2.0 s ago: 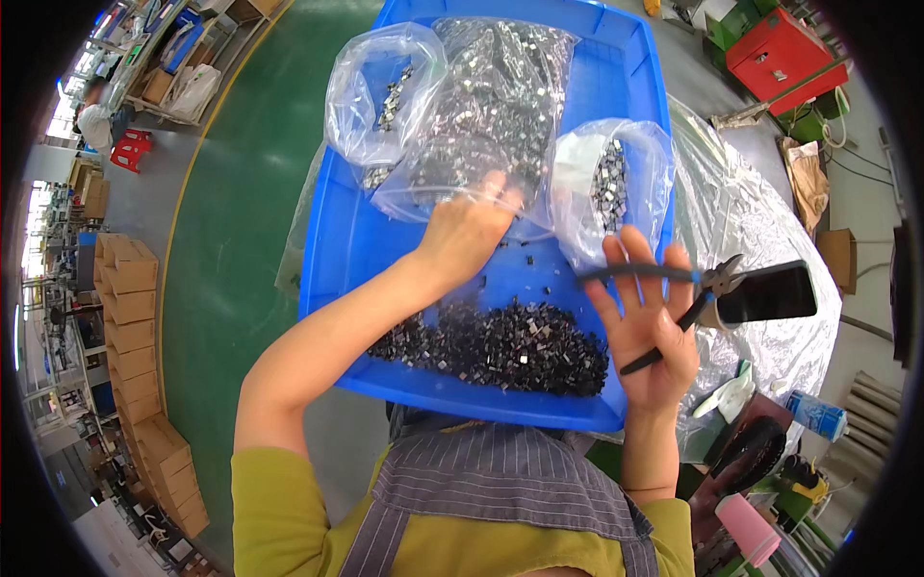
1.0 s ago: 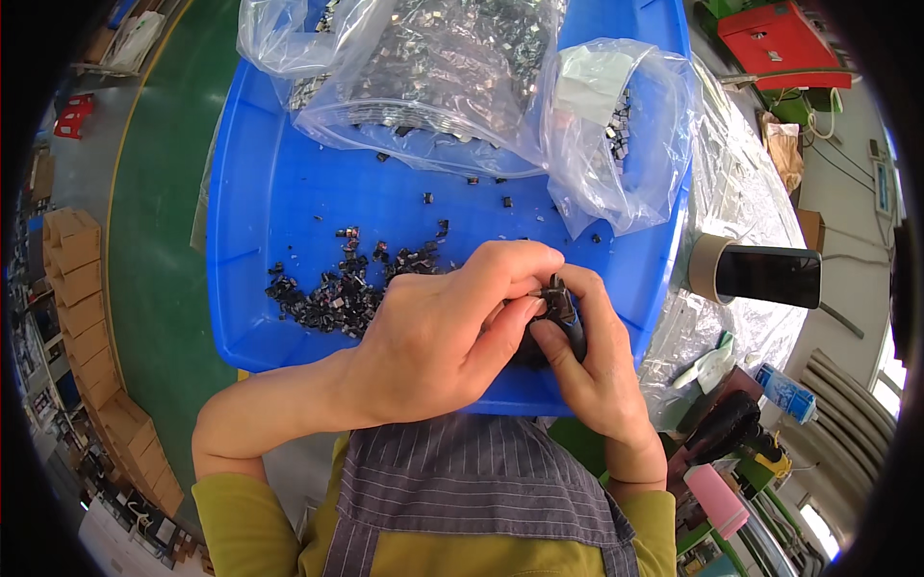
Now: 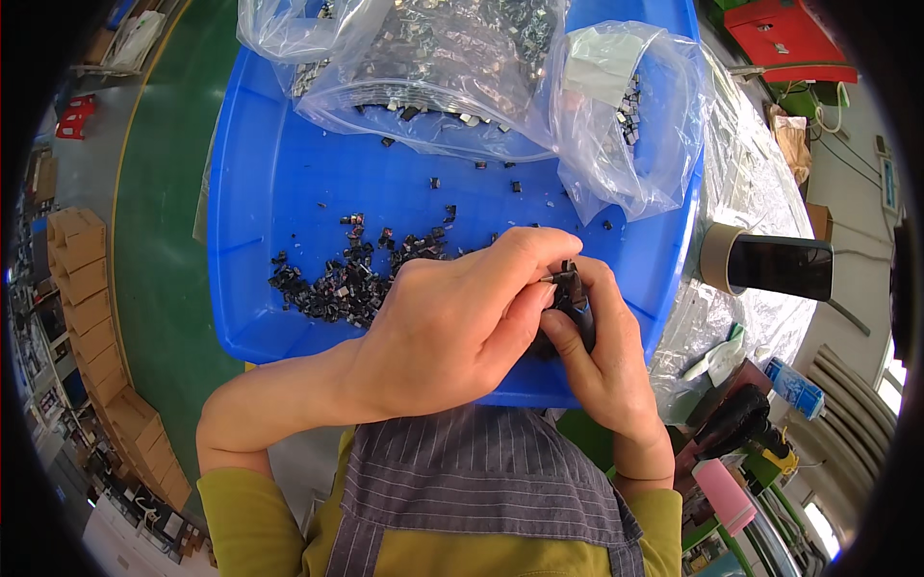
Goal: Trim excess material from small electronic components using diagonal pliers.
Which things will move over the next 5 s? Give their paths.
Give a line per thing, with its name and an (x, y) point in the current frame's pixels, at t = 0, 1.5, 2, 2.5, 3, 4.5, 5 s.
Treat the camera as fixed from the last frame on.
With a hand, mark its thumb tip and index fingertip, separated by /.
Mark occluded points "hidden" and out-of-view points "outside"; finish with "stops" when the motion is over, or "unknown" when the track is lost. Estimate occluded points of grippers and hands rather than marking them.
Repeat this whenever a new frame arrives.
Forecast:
diagonal pliers with dark handles: (576, 301) (544, 327) (544, 325) (540, 324) (544, 325) (542, 331) (534, 334)
small black and silver electronic component: (554, 278) (520, 293) (524, 288) (522, 286) (510, 284) (511, 299) (501, 309)
left hand: (536, 284)/(574, 236) (500, 291)/(506, 263) (506, 289)/(507, 261) (509, 290)/(506, 270) (498, 298)/(497, 285) (497, 301)/(502, 290) (486, 308)/(490, 294)
right hand: (542, 318)/(552, 266) (524, 346)/(525, 327) (523, 342)/(523, 324) (519, 346)/(517, 316) (521, 346)/(529, 327) (517, 360)/(529, 341) (514, 361)/(521, 332)

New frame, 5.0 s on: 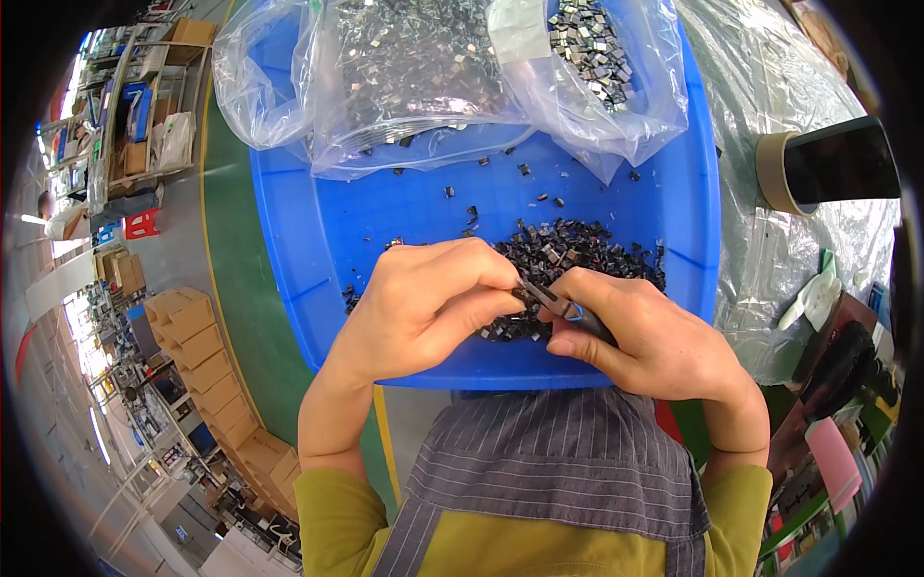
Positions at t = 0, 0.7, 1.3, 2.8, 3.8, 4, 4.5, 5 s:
diagonal pliers with dark handles: (573, 312) (586, 298) (587, 304) (582, 302) (578, 316) (580, 310) stops
small black and silver electronic component: (521, 294) (540, 284) (537, 290) (519, 285) (522, 290) (528, 286) (521, 294) (528, 277)
left hand: (507, 296)/(504, 282) (515, 276)/(519, 267) (522, 297)/(567, 255) (516, 292)/(515, 213) (521, 297)/(529, 211) (523, 293)/(524, 277) (512, 302)/(515, 285) (512, 287)/(514, 269)
right hand: (554, 343)/(561, 312) (559, 331)/(580, 307) (561, 331)/(564, 302) (574, 327)/(560, 288) (560, 350)/(558, 319) (563, 339)/(569, 318) (561, 343)/(564, 310) (564, 337)/(575, 311)

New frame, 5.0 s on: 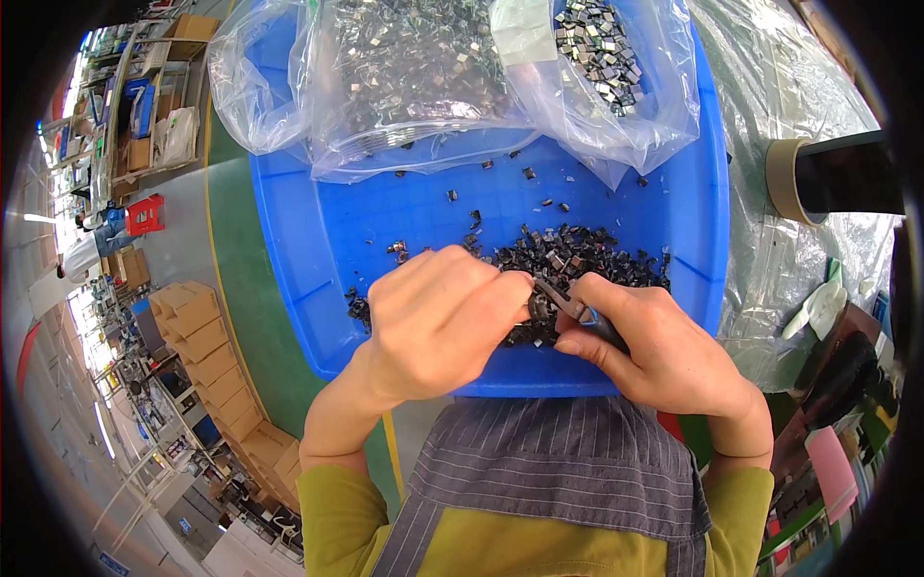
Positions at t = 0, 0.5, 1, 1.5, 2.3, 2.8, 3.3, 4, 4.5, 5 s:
diagonal pliers with dark handles: (588, 316) (582, 307) (579, 298) (575, 296) (566, 305) (571, 301) (585, 310) (579, 301) (581, 299) (578, 290)
small black and silver electronic component: (533, 287) (526, 295) (507, 310) (507, 308) (502, 311) (496, 302) (513, 285) hidden hidden hidden
left hand: (517, 297)/(519, 280) (505, 256)/(553, 249) (496, 256)/(528, 250) (497, 268)/(528, 248) (492, 277)/(532, 258) (494, 258)/(522, 254) (494, 261)/(522, 231) (247, 87)/(264, 71) (432, 138)/(440, 123) (459, 125)/(466, 106)
right hand: (567, 346)/(579, 320) (579, 323)/(585, 295) (602, 302)/(576, 251) (601, 295)/(578, 251) (591, 303)/(584, 278) (594, 298)/(585, 273) (587, 325)/(575, 287) (593, 321)/(575, 277) (587, 317)/(577, 277) (581, 308)/(577, 271)

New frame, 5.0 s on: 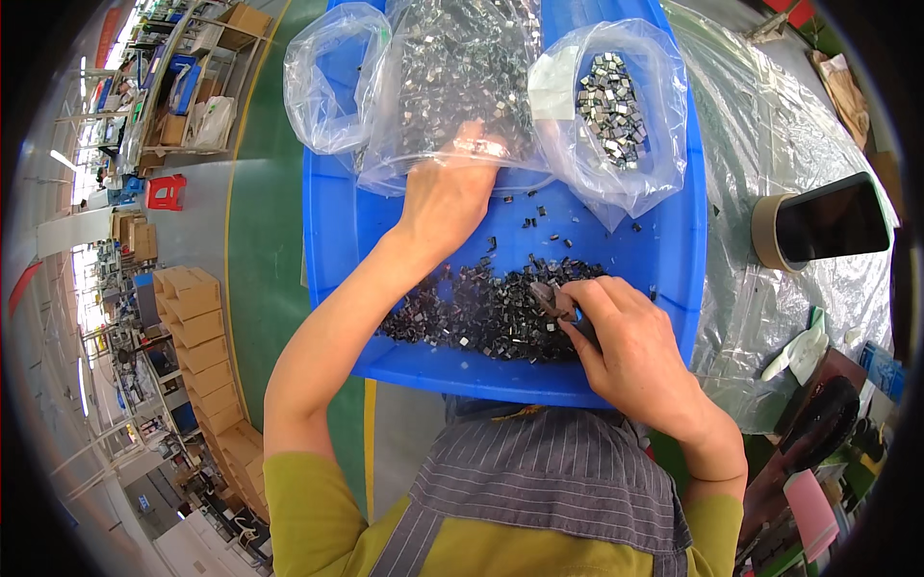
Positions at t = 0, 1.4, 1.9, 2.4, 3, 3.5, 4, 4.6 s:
diagonal pliers with dark handles: (572, 312) (609, 304) (611, 305) (611, 319) (590, 325) stops
small black and silver electronic component: hidden (572, 279) (572, 280) (569, 287) (555, 292) stops
left hand: (488, 163)/(497, 147) (555, 297)/(558, 262) (556, 295)/(562, 264) (546, 290)/(576, 259) (536, 298)/(540, 267) (526, 281)/(529, 258) (533, 280)/(531, 267) (537, 293)/(545, 279)
right hand: (573, 328)/(572, 294) (587, 320)/(581, 271) (585, 319)/(579, 270) (577, 326)/(585, 301) (565, 346)/(567, 325) (568, 335)/(575, 313) (566, 344)/(568, 320) (565, 346)/(575, 328)

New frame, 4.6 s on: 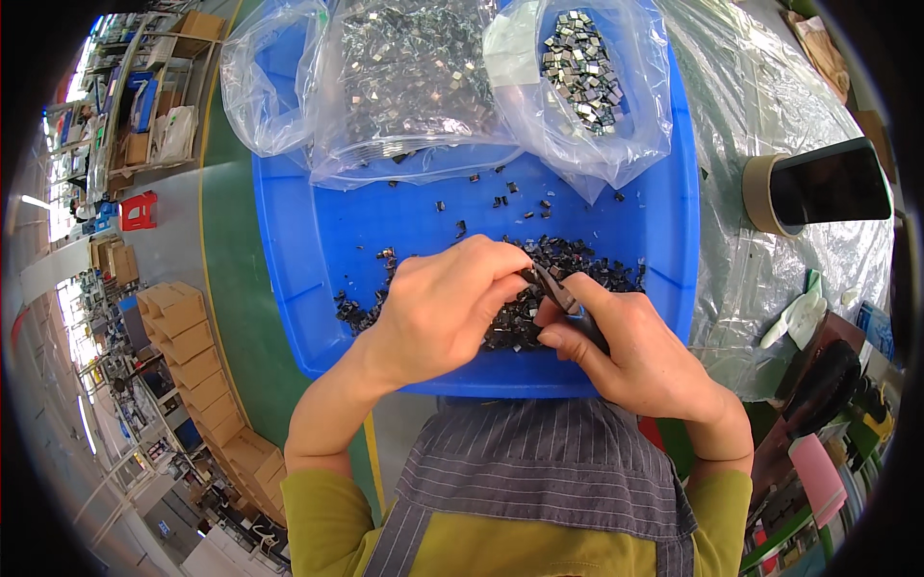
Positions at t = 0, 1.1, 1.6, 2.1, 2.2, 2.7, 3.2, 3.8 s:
diagonal pliers with dark handles: (573, 309) (582, 291) (575, 290) (574, 296) (574, 300) (579, 295) (575, 295) (571, 312)
left hand: (513, 280)/(521, 264) (506, 279)/(527, 237) (486, 251)/(515, 246) (484, 259)/(517, 251) (485, 256)/(518, 250) (484, 253)/(516, 249) (493, 273)/(509, 249) (492, 278)/(512, 248)
right hand: (550, 335)/(560, 313) (561, 310)/(562, 275) (588, 307)/(565, 237) (582, 313)/(561, 251) (572, 318)/(556, 261) (576, 312)/(559, 250) (584, 313)/(561, 249) (555, 326)/(547, 284)

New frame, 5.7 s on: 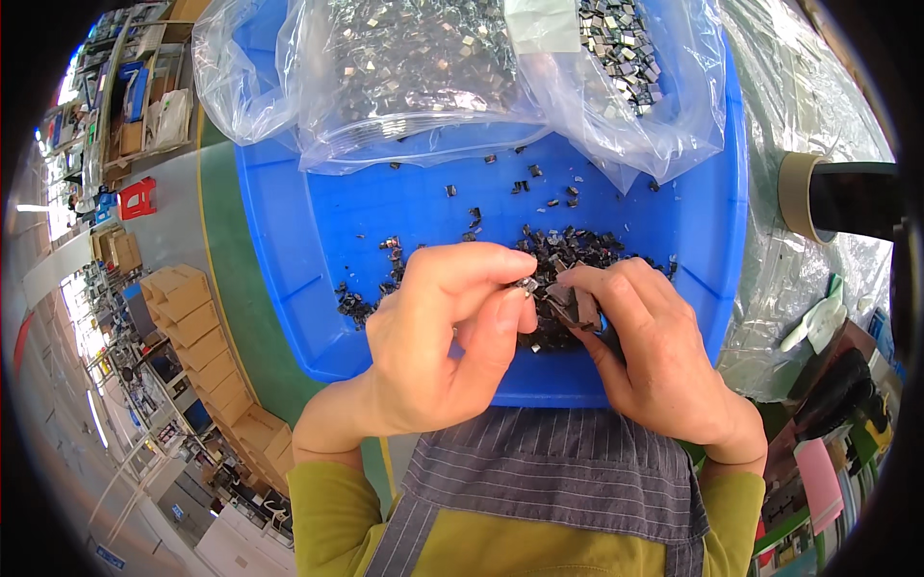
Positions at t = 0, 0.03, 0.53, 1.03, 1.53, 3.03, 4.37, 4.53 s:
diagonal pliers with dark handles: (595, 314) (595, 314) (596, 313) (595, 320) (594, 333) (588, 337) (592, 326) (591, 327)
small black and silver electronic component: (525, 286) (526, 285) (534, 292) (536, 294) (546, 307) (530, 322) (537, 299) (538, 295)
left hand: (495, 299)/(501, 250) (494, 298)/(501, 251) (506, 293)/(514, 254) (515, 299)/(523, 237) (534, 312)/(544, 227) (528, 313)/(525, 295) (508, 296)/(517, 296) (517, 295)/(522, 289)
right hand: (590, 337)/(575, 280) (590, 335)/(575, 278) (600, 328)/(576, 270) (594, 334)/(575, 281) (569, 370)/(557, 334) (569, 359)/(574, 326) (575, 348)/(574, 314) (575, 349)/(572, 313)

